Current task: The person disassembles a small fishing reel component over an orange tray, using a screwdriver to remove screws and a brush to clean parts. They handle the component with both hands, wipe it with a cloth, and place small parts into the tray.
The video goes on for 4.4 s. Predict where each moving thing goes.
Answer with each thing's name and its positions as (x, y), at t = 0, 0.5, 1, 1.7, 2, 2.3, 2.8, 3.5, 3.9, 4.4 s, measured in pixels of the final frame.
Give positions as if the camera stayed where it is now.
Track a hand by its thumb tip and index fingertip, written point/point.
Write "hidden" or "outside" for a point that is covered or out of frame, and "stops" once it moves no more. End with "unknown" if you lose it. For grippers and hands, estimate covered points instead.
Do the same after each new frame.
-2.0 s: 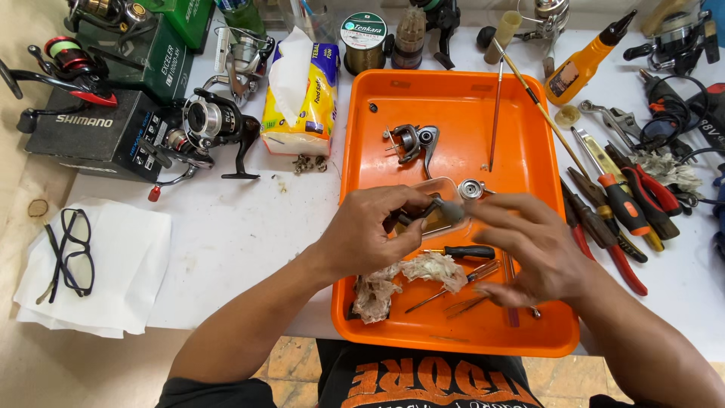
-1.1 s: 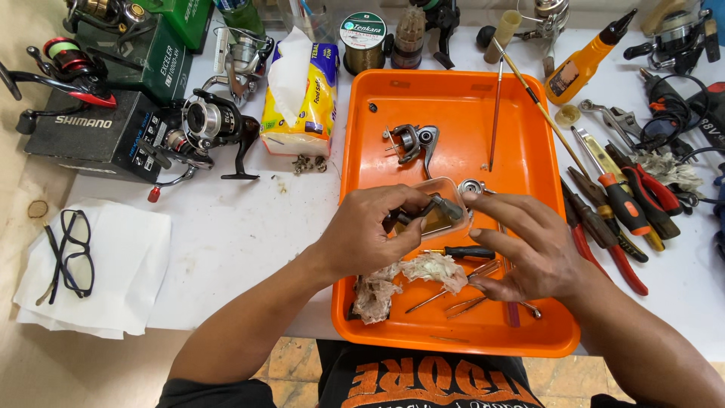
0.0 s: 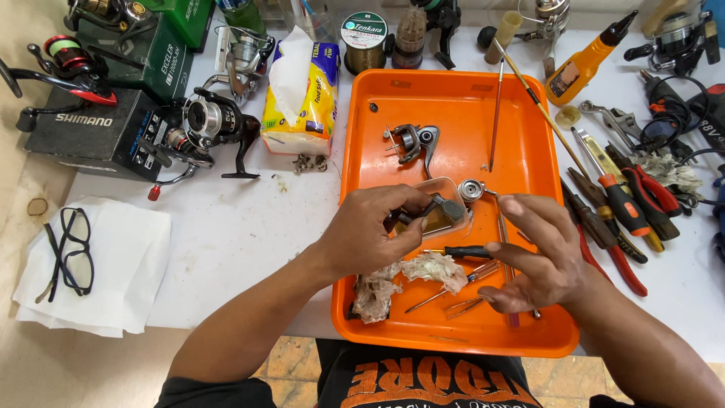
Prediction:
right hand: (478, 295)/(487, 245) (468, 269)/(480, 245) (461, 249)/(476, 232) (462, 267)/(467, 233) (472, 275)/(478, 238) (464, 243)/(472, 218) (468, 225)/(474, 201) (467, 245)/(473, 217) (472, 261)/(469, 238) (476, 236)/(482, 217)

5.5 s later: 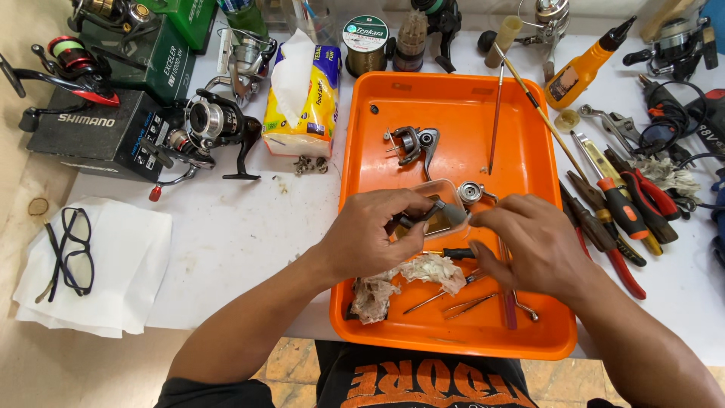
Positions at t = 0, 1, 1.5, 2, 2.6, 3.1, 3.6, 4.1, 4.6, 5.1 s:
right hand: (474, 237)/(472, 222) (470, 244)/(469, 222) (472, 222)/(477, 216) (470, 254)/(463, 241) (470, 255)/(461, 237) (465, 262)/(462, 235) (472, 270)/(471, 251) (470, 254)/(474, 241) (466, 255)/(462, 234) (484, 282)/(497, 259)

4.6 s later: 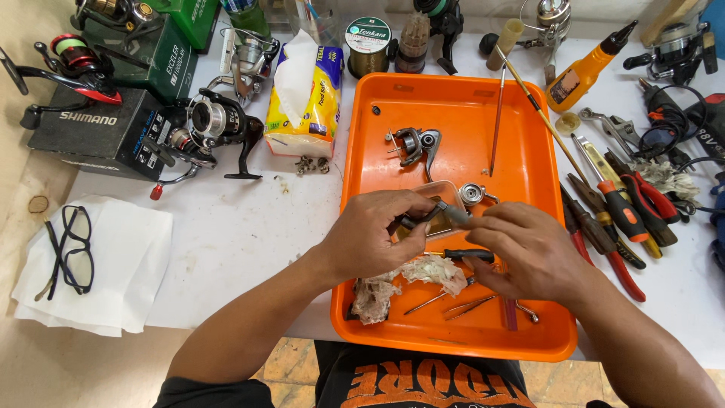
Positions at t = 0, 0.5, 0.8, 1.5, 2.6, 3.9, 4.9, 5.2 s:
right hand: (468, 256)/(465, 235) (487, 283)/(500, 260) (473, 230)/(482, 212) (481, 288)/(482, 270) (477, 234)/(493, 209) (478, 269)/(482, 256) (473, 265)/(473, 242) (485, 272)/(498, 245)

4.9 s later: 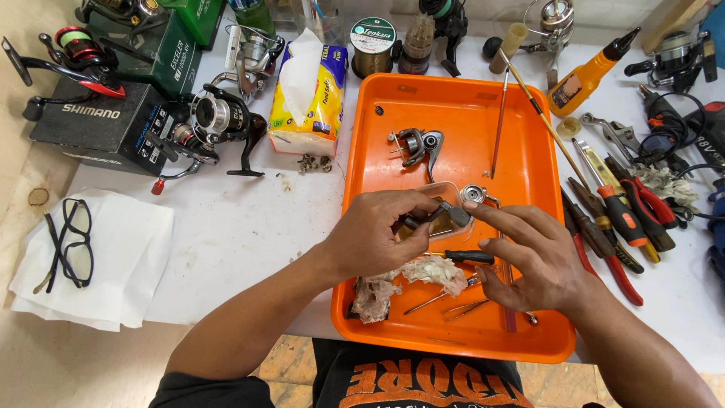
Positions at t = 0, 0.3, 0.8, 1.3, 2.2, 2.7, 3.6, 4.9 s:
fishing reel crank handle with dark knob: (442, 209) (441, 208) (441, 210) (441, 211) (432, 191) (434, 196) (453, 210) (452, 215)
orange oil bottle with black nozzle: (582, 82) (582, 82) (582, 82) (582, 82) (582, 82) (609, 60) (529, 110) (520, 119)
left hand: (434, 225)/(444, 210) (433, 226)/(441, 212) (434, 223)/(443, 209) (436, 226)/(445, 212) (422, 203)/(437, 197) (426, 206)/(441, 200) (442, 231)/(458, 225) (440, 233)/(456, 230)
right hand: (475, 266)/(476, 242) (487, 273)/(501, 246) (472, 251)/(488, 223) (475, 259)/(478, 227) (579, 72)/(625, 67) (597, 57)/(622, 53) (529, 120)/(499, 105) (532, 128)/(499, 111)

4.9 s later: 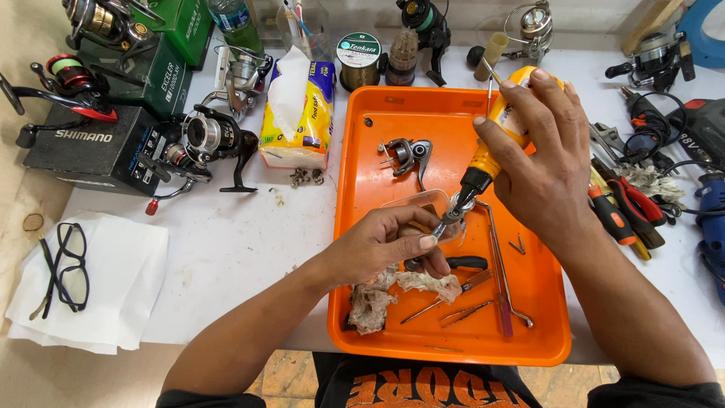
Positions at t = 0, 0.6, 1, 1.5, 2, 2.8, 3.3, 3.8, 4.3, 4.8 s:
fishing reel crank handle with dark knob: (443, 224) (439, 227) (435, 226) (430, 224) (437, 212) (447, 239) (448, 245) (447, 250) stops
orange oil bottle with black nozzle: (498, 133) (564, 88) (574, 68) (554, 82) stops
left hand: (432, 242)/(448, 239) (428, 244)/(448, 239) (424, 239)/(436, 242) (422, 231)/(431, 237) (428, 229)/(442, 227) (438, 253)/(446, 253) (437, 256)/(449, 258) stops
right hand: (515, 136)/(482, 121) (541, 93)/(562, 63) (562, 60)/(574, 52) (541, 84)/(551, 68) (496, 192)/(495, 155) (502, 231)/(484, 177) (513, 258)/(463, 195) (530, 244)/(480, 190) (533, 239)/(493, 201) (527, 258)/(463, 207)

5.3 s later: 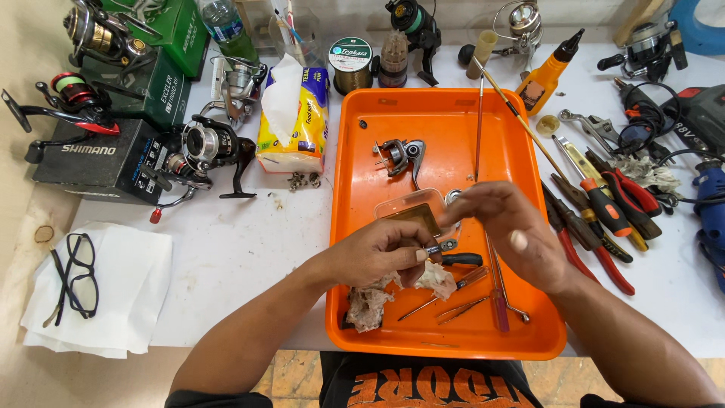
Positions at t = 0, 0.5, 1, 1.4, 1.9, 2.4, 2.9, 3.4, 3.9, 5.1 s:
fishing reel crank handle with dark knob: (438, 247) (440, 257) (441, 257) (439, 258) (440, 262) (444, 257) (440, 262) (442, 264) (439, 260) (436, 256)
left hand: (426, 255)/(431, 260) (428, 262)/(438, 266) (430, 262)/(434, 271) (427, 261)/(431, 270) (432, 261)/(424, 277) (429, 258)/(439, 266) (430, 263)/(438, 272) (431, 265)/(439, 276) (426, 257)/(438, 268) (424, 255)/(433, 266)
right hand: (520, 243)/(463, 197) (511, 253)/(451, 207) (530, 234)/(466, 199) (532, 241)/(463, 198) (534, 279)/(444, 217) (544, 265)/(454, 210) (557, 233)/(492, 183) (550, 243)/(475, 195) (541, 253)/(458, 202) (549, 239)/(480, 198)

